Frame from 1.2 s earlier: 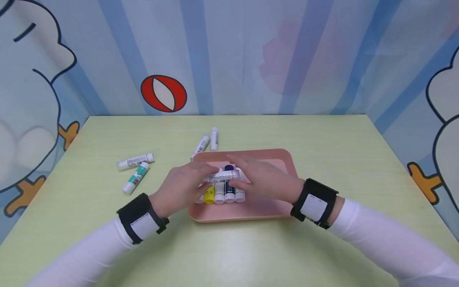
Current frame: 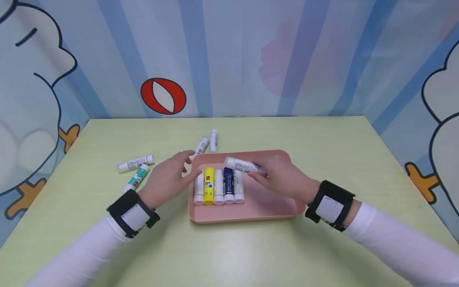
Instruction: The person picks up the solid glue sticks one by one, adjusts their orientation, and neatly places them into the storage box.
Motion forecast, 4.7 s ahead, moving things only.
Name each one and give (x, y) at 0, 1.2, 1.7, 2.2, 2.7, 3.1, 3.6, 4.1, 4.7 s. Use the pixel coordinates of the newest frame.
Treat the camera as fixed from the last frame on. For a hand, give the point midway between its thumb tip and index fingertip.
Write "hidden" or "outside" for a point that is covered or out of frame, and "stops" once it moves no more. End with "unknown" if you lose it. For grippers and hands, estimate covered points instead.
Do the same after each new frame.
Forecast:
white glue stick: (243, 166) (279, 171) (276, 178) (279, 180) (283, 179) (284, 183) stops
left hand: (201, 162) (199, 177) (199, 177) (199, 178) (199, 177) (198, 176) (198, 177) (198, 176) (181, 181)
right hand: (243, 168) (278, 176) (278, 182) (278, 183) (279, 181) (281, 179) (288, 169) (285, 172) (285, 173)

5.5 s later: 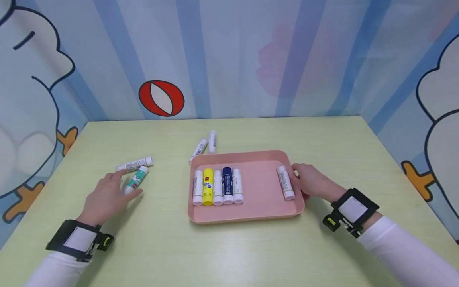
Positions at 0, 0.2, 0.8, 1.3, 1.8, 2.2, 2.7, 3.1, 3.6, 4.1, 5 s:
green and white glue stick: (136, 181) (135, 181) (136, 181) (142, 179) (158, 175) (179, 173) (210, 177) (224, 183) (229, 188) (230, 182) (268, 174)
left hand: (142, 179) (140, 181) (139, 184) (145, 182) (160, 178) (178, 178) (205, 179) (217, 183) (220, 188) (219, 183) (197, 176)
right hand: (283, 172) (282, 173) (282, 173) (283, 173) (282, 174) (284, 160) (248, 163) (232, 177) (234, 186) (238, 183) (268, 179)

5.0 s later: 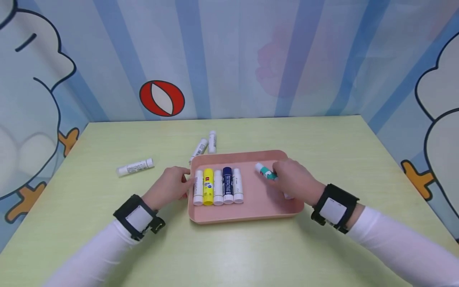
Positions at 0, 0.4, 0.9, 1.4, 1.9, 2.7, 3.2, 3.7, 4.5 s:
green and white glue stick: (268, 174) (267, 181) (265, 184) (268, 183) (272, 185) stops
left hand: (197, 176) (199, 178) (198, 176) (198, 176) (198, 176) (198, 176) (197, 176) (175, 167) (145, 166)
right hand: (268, 178) (270, 183) (271, 186) (270, 185) (275, 182) (283, 172) stops

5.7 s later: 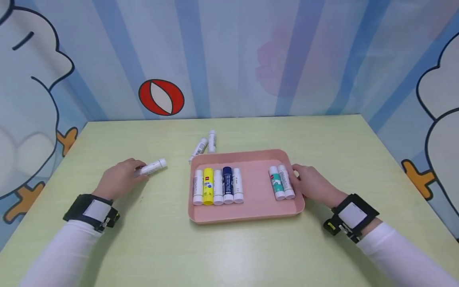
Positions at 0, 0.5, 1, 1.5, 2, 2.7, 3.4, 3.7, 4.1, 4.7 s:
white glue stick: (150, 167) (177, 167) (209, 177) (225, 184) (233, 190) (254, 174) (266, 175) (266, 179) stops
left hand: (152, 171) (177, 170) (206, 178) (219, 186) (225, 189) (204, 170) (197, 173) stops
right hand: (283, 171) (285, 159) (246, 164) (232, 181) (235, 189) (256, 178) (266, 180) (265, 181) (267, 184) (266, 187)

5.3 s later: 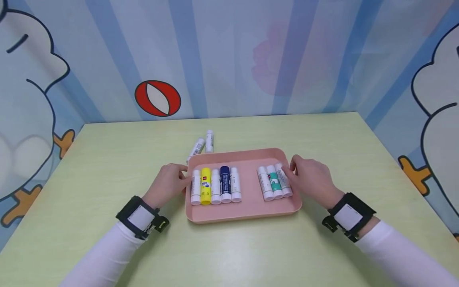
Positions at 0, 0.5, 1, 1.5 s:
left hand: (195, 173) (195, 173) (190, 161) (192, 133)

